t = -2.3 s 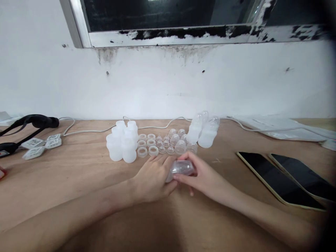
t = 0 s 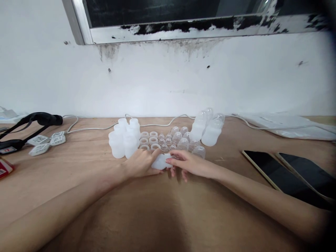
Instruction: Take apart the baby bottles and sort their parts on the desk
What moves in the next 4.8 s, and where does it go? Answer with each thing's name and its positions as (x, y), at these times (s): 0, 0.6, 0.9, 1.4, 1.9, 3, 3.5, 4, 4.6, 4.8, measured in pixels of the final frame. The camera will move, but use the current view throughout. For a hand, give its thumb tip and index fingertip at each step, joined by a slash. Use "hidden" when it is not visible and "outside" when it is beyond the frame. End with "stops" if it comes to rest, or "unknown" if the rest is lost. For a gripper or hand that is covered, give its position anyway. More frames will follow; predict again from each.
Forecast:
frosted baby bottle body: (157, 162) (158, 165) (159, 165) (158, 163) (117, 170) (112, 156) stops
frosted baby bottle body: (212, 135) (212, 135) (212, 135) (212, 135) (212, 135) (212, 135) (212, 135) (212, 135) (220, 150) (183, 168)
clear dome cap: (219, 120) (219, 120) (219, 120) (219, 120) (219, 120) (219, 120) (219, 120) (219, 120) (247, 130) (209, 160)
translucent screw ring: (168, 161) (171, 164) (170, 162) (169, 159) (169, 166) (161, 165) (157, 159) (157, 156) (154, 155) (153, 154)
translucent screw ring: hidden hidden hidden hidden hidden hidden hidden hidden (236, 135) (197, 161)
clear silicone bottle nipple: hidden (177, 162) (177, 161) (175, 157) (172, 164) (164, 163) (169, 155) stops
left hand: (163, 171)/(159, 156) (165, 177)/(162, 156) (163, 176)/(159, 157) (162, 175)/(158, 157) (123, 175)/(119, 157) (167, 174)/(164, 162) (156, 162)/(155, 156) (154, 159)/(154, 154) (171, 168)/(168, 148) (196, 177)/(187, 152)
right hand: (165, 161)/(167, 164) (172, 167)/(168, 156) (171, 168)/(167, 160) (174, 160)/(170, 157) (175, 165)/(172, 162) (166, 164)/(164, 162) (168, 156)/(169, 153) (187, 134)/(188, 126) (220, 136)/(230, 127) (192, 160)/(199, 151)

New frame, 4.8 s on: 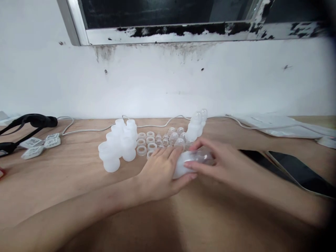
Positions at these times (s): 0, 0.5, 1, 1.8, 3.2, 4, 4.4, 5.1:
frosted baby bottle body: (180, 167) (159, 171) (143, 171) (153, 173) (124, 161) (124, 155) stops
clear dome cap: (204, 159) (178, 165) (185, 159) (182, 153) stops
translucent screw ring: (193, 160) (169, 167) (155, 166) (164, 170) (169, 172) (163, 175) (155, 171) (141, 156)
clear silicone bottle nipple: hidden hidden (159, 162) hidden (170, 169) (164, 171) (158, 168) (171, 154)
left hand: (192, 176)/(183, 152) (179, 179)/(171, 165) (164, 175)/(159, 161) (168, 188)/(162, 158) (129, 161)/(125, 147) (135, 162)/(136, 147) (157, 179)/(156, 163) (143, 160)/(144, 159)
right hand: (188, 159)/(194, 150) (170, 172)/(171, 161) (182, 162)/(183, 149) (161, 168)/(164, 172) (174, 173)/(171, 169) (165, 172)/(165, 170) (160, 168)/(158, 167) (171, 158)/(173, 153)

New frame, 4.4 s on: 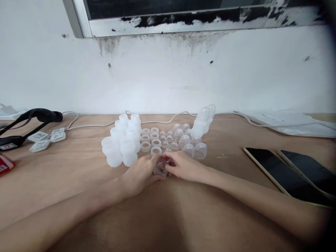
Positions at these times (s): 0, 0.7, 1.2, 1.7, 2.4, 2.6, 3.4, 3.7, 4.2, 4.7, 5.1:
frosted baby bottle body: (198, 128) (198, 128) (198, 128) (185, 131) (164, 186) (135, 179) (164, 165) (164, 163) (154, 170) (138, 183) (101, 170)
clear dome cap: (204, 113) (204, 113) (205, 112) (223, 123) (211, 175) (234, 149) (211, 159) stops
translucent screw ring: (160, 168) (145, 152) stops
translucent screw ring: hidden hidden hidden (207, 125) (195, 176) (161, 165) (179, 162) (180, 162) (173, 162) (179, 166) (175, 174)
clear silicone bottle nipple: (164, 165) (177, 151) (178, 154) stops
clear silicone bottle nipple: hidden hidden hidden hidden hidden (170, 159) (184, 159) (188, 159) (180, 160) (189, 163) (178, 172)
left hand: (162, 176)/(161, 161) (148, 157)/(148, 156) (147, 156)/(152, 155) (185, 161)/(177, 126) (178, 186)/(175, 186) (150, 165)/(153, 178) (169, 176)/(166, 155) (170, 176)/(167, 154) (167, 179)/(158, 170) (135, 189)/(136, 168) (104, 176)/(101, 158)
right hand: (165, 165)/(162, 164) (176, 155)/(178, 151) (196, 116)/(200, 106) (204, 131)/(208, 113) (214, 182)/(200, 161) (226, 161)/(222, 142) (180, 164)/(172, 161) (179, 166)/(175, 157) (196, 181)/(186, 167) (186, 175)/(173, 161) (180, 178)/(174, 170)

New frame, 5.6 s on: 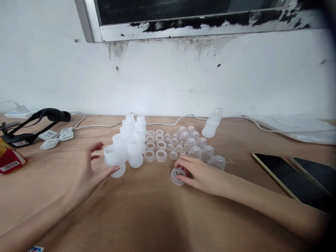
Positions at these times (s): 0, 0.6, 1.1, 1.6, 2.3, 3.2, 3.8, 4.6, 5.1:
frosted baby bottle body: (211, 128) (211, 128) (211, 128) (211, 126) (207, 122) (155, 172) (174, 175) (162, 190) (135, 173)
clear dome cap: (217, 114) (217, 114) (217, 114) (218, 111) (271, 108) (208, 166) (208, 162) stops
translucent screw ring: (178, 176) (168, 172) (165, 167) (165, 164) hidden hidden hidden (164, 164) (164, 164)
translucent screw ring: (215, 119) (215, 119) (215, 119) (223, 117) (243, 112) (172, 162) (193, 172) (189, 173) (184, 184)
clear silicone bottle nipple: (181, 173) (173, 169) (180, 163) stops
clear silicone bottle nipple: hidden hidden hidden hidden hidden (182, 157) (203, 171) (203, 173) (194, 183)
left hand: (115, 168)/(102, 144) (170, 181)/(167, 166) (161, 169)/(163, 159) (161, 169)/(163, 158) (190, 172)/(185, 140) (163, 181)/(155, 174) (175, 186)/(171, 168) (162, 205)/(164, 182) (134, 181)/(128, 155)
right hand: (177, 174)/(177, 172) (174, 171)/(172, 171) (179, 163)/(180, 159) (206, 116)/(210, 108) (242, 117)/(241, 106) (204, 171)/(203, 157) (190, 181)/(186, 176) (196, 183)/(184, 163) (193, 193)/(180, 176)

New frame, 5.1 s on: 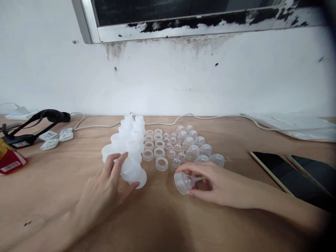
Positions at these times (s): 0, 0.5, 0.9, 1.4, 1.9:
frosted baby bottle body: (133, 172) (132, 166) stops
translucent screw ring: (182, 183) (184, 187) (181, 187) (173, 186) (150, 164)
clear silicone bottle nipple: (191, 181) (187, 186) (184, 186) (177, 185) (188, 166)
left hand: (132, 180)/(126, 155) (135, 169)/(129, 145) (142, 176)/(139, 146) (172, 197)/(171, 180) (153, 173)/(152, 173)
right hand: (190, 191)/(177, 175) (188, 193)/(189, 184) (180, 186)/(182, 183) (176, 184)/(175, 185) (189, 168)/(193, 166)

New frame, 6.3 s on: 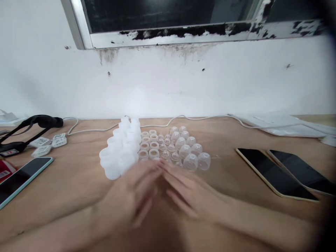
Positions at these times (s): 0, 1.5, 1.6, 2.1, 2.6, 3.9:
clear silicone bottle nipple: hidden (168, 164) (168, 164) (168, 164) (170, 175) (172, 159)
right hand: (172, 187)/(160, 166) (175, 202)/(163, 181) (175, 197)/(165, 182) (170, 163)/(165, 162) (171, 176)/(163, 171) (176, 166)/(172, 162)

